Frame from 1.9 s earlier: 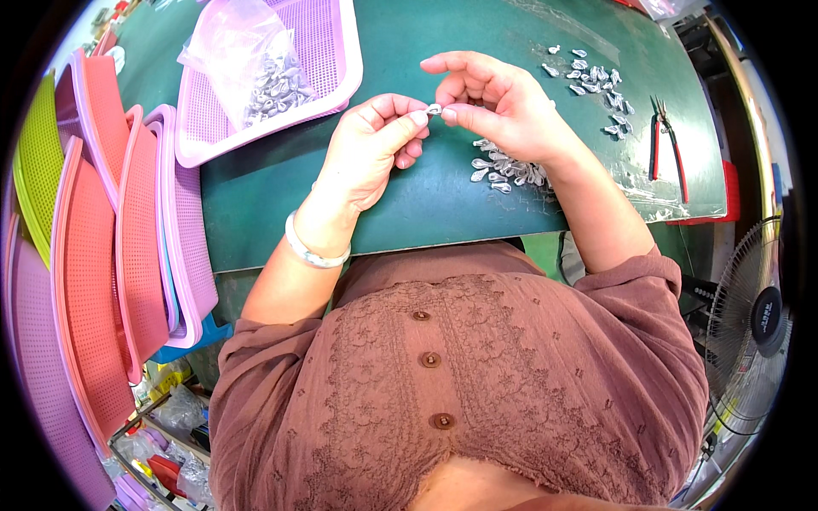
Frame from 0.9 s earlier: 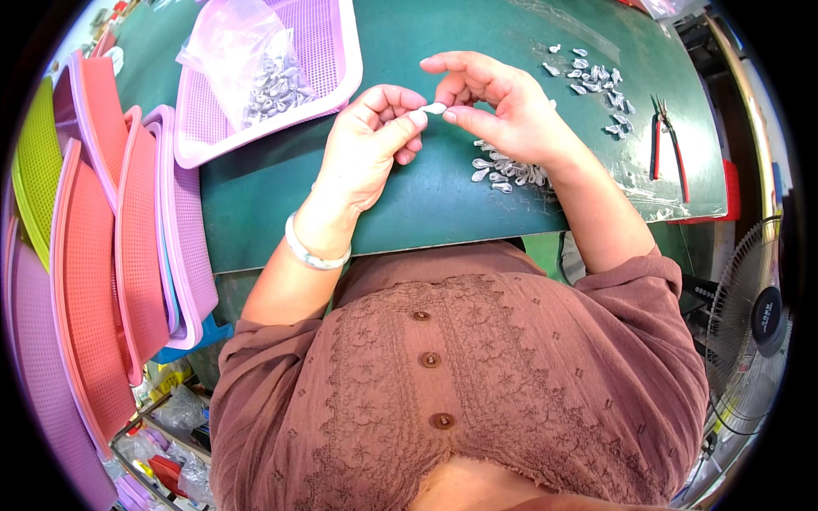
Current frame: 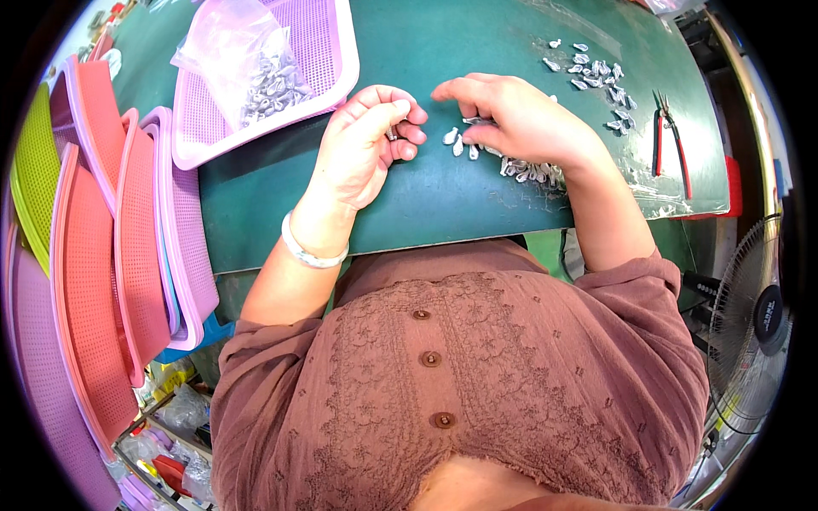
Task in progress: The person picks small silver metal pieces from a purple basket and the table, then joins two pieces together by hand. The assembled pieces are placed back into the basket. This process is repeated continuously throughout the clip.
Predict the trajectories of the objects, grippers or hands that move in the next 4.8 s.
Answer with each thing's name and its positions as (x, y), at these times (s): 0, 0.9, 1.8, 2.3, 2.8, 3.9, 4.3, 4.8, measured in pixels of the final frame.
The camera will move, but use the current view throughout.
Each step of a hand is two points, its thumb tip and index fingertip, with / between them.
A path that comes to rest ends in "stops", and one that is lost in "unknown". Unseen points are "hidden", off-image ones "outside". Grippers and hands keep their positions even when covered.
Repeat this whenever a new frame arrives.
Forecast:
right hand: (473, 131)/(446, 98) (447, 133)/(426, 107) (444, 94)/(428, 84) (443, 101)/(429, 89) (442, 105)/(428, 93) (442, 113)/(423, 83) stops

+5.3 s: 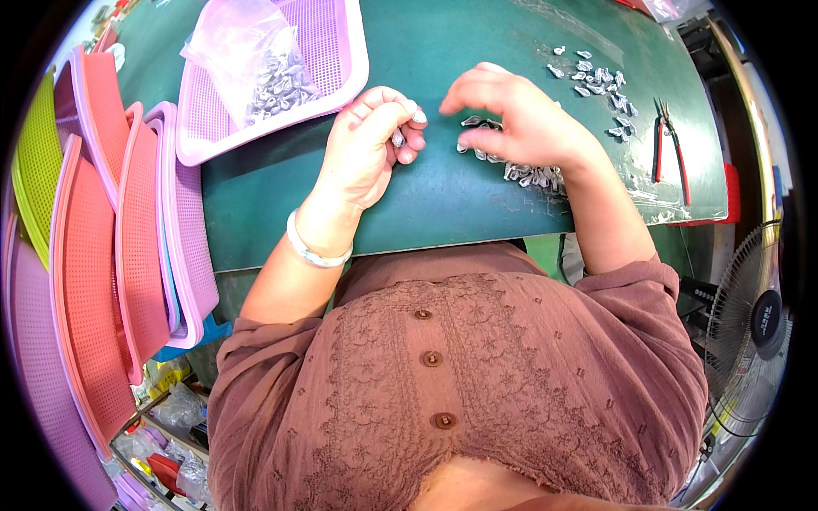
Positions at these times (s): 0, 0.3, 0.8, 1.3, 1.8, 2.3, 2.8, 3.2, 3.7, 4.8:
small silver metal piece: (461, 147) (457, 137) (441, 121) (441, 113) (445, 109) (453, 105) (447, 114) (446, 115) (447, 111) (441, 109)
handful of silver metal pieces: (397, 138) (402, 136) (406, 142) (410, 149) (411, 153) hidden hidden hidden hidden hidden
left hand: (406, 103)/(410, 109) (407, 108)/(410, 108) (430, 112)/(435, 124) (425, 108)/(435, 122) (431, 110)/(439, 129) (432, 109)/(434, 126) (436, 114)/(438, 119) (431, 119)/(440, 114) (436, 117)/(437, 124) (429, 114)/(431, 122)
right hand: (467, 133)/(451, 108) (466, 140)/(457, 130) (449, 121)/(434, 95) (450, 120)/(430, 81) (450, 114)/(431, 75) (453, 112)/(431, 72) (453, 117)/(427, 72) (453, 118)/(430, 70) (456, 113)/(432, 68) (450, 114)/(422, 71)

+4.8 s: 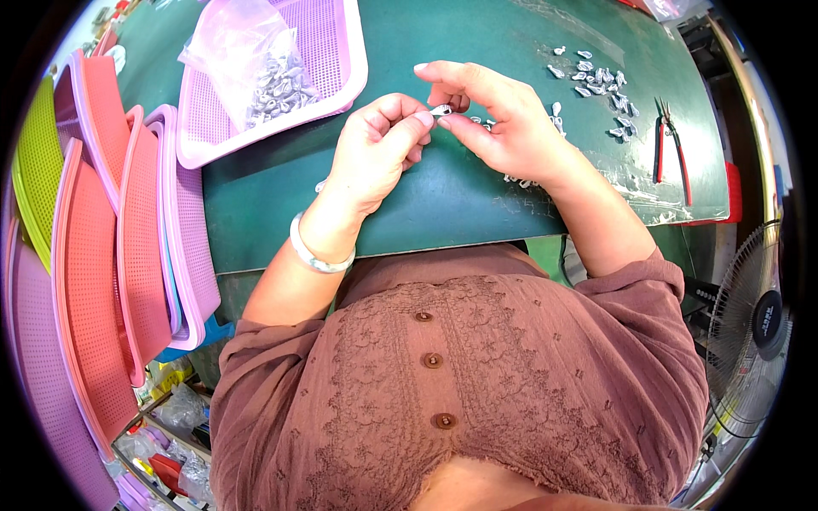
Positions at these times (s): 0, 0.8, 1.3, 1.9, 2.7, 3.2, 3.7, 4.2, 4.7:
small silver metal piece: (440, 111) (440, 109) (439, 109) (439, 110) (440, 114) (468, 126) (469, 125) (466, 121) (482, 86)
handful of silver metal pieces: hidden (389, 129) (388, 130) (393, 128) (393, 128) (401, 139) (398, 146) (348, 177) (199, 82)
left hand: (429, 116)/(431, 124) (428, 113)/(429, 119) (431, 115)/(428, 119) (435, 119)/(429, 116) (434, 123)/(423, 112) (403, 116)/(410, 108) (413, 112)/(421, 111) (358, 133)/(372, 129) (198, 45)/(205, 35)

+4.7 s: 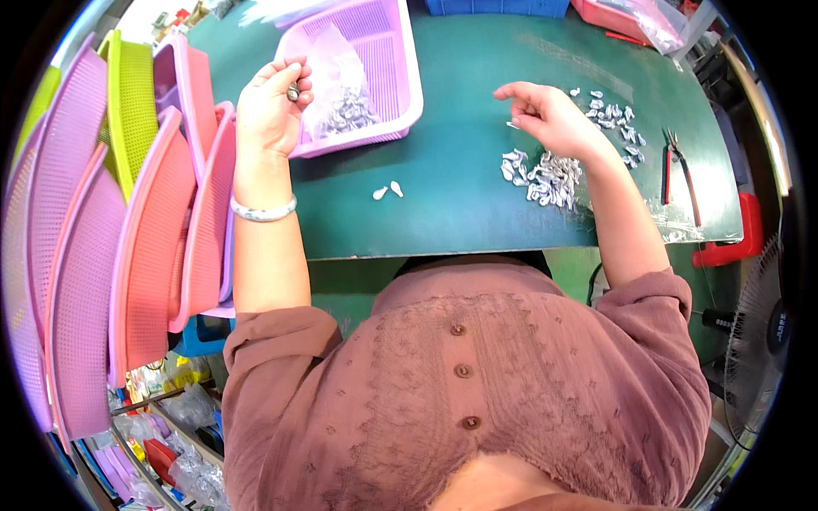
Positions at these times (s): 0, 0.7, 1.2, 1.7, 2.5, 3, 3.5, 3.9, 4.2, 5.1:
small silver metal piece: hidden hidden hidden hidden (490, 130) (486, 129) (489, 128) (487, 128) (488, 129) (472, 130)
handful of silver metal pieces: (293, 92) (275, 70) hidden hidden hidden hidden hidden hidden hidden hidden
left hand: (296, 62)/(301, 56) (295, 48)/(297, 49) (318, 17)/(323, 14) (471, 116)/(474, 112) (491, 137)/(488, 129) (486, 134)/(485, 127) (481, 127)/(482, 123) (482, 132)/(477, 115) (485, 136)/(478, 111) (478, 139)/(483, 126)
right hand: (521, 121)/(502, 99) (613, 93)/(602, 77) (545, 135)/(526, 112) (512, 151)/(489, 137) (497, 131)/(488, 89) (497, 133)/(488, 86) (498, 134)/(493, 83) (499, 135)/(492, 85) (500, 134)/(492, 85) (514, 153)/(493, 122)

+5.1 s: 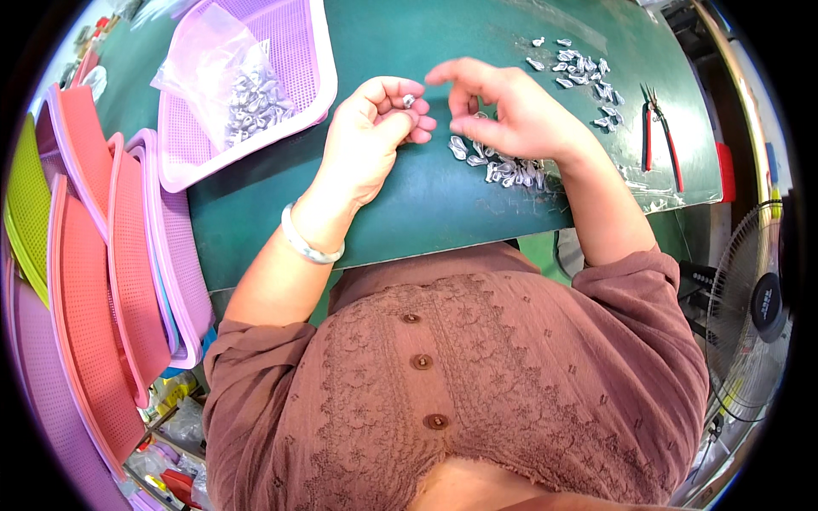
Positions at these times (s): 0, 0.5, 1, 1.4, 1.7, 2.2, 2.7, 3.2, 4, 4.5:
small silver metal piece: (408, 101) (390, 124) (405, 123) (398, 120) (394, 118) (388, 116) hidden hidden hidden hidden
small silver metal piece: (458, 143) (456, 130) (443, 115) (432, 93) (432, 92) (428, 90) (431, 97) (426, 97) (507, 33) hidden
small silver metal piece: hidden (456, 151) (456, 151) (456, 151) (456, 151) (456, 151) (456, 151) (456, 151) (456, 151) (452, 135)
left hand: (417, 112)/(421, 93) (431, 122)/(429, 116) (449, 125)/(436, 107) (437, 114)/(433, 113) (432, 112)/(430, 108) (426, 104)/(423, 103) (433, 111)/(422, 113) (432, 109)/(418, 113) (432, 124)/(427, 115) (437, 143)/(437, 134)
right hand: (465, 123)/(435, 87) (458, 118)/(437, 91) (443, 101)/(426, 88) (443, 107)/(425, 93) (436, 100)/(426, 92) (438, 99)/(425, 86) (437, 106)/(424, 93) (436, 111)/(420, 98) (517, 42)/(510, 32) (536, 48)/(528, 31)

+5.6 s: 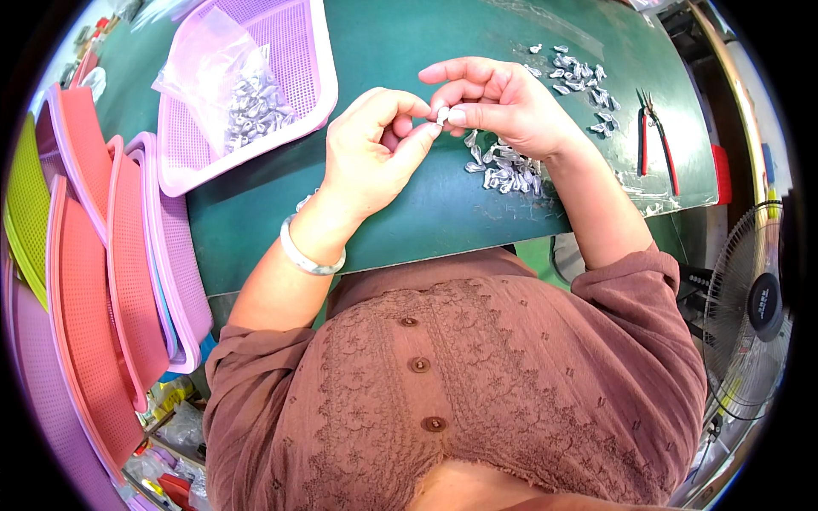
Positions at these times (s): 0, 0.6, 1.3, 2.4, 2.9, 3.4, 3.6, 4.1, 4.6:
small silver metal piece: (442, 115) (435, 110) (422, 105) (468, 119) hidden hidden hidden hidden hidden
small silver metal piece: (470, 139) (470, 139) (470, 139) (470, 139) (470, 139) (466, 137) (450, 124) (435, 119) (430, 105)
left hand: (433, 130)/(425, 117) (423, 116)/(419, 115) (421, 105)/(430, 118) (425, 123)/(434, 117) (428, 126)/(436, 124) (428, 125)/(434, 127) (427, 122)/(433, 127) (421, 114)/(431, 109) (429, 113)/(423, 106)
right hand: (452, 115)/(426, 81) (452, 111)/(427, 71) (451, 108)/(429, 69) (482, 119)/(451, 89) (582, 48)/(575, 39) (473, 137)/(438, 120) (464, 128)/(430, 102) (446, 126)/(421, 77) (441, 113)/(424, 61)

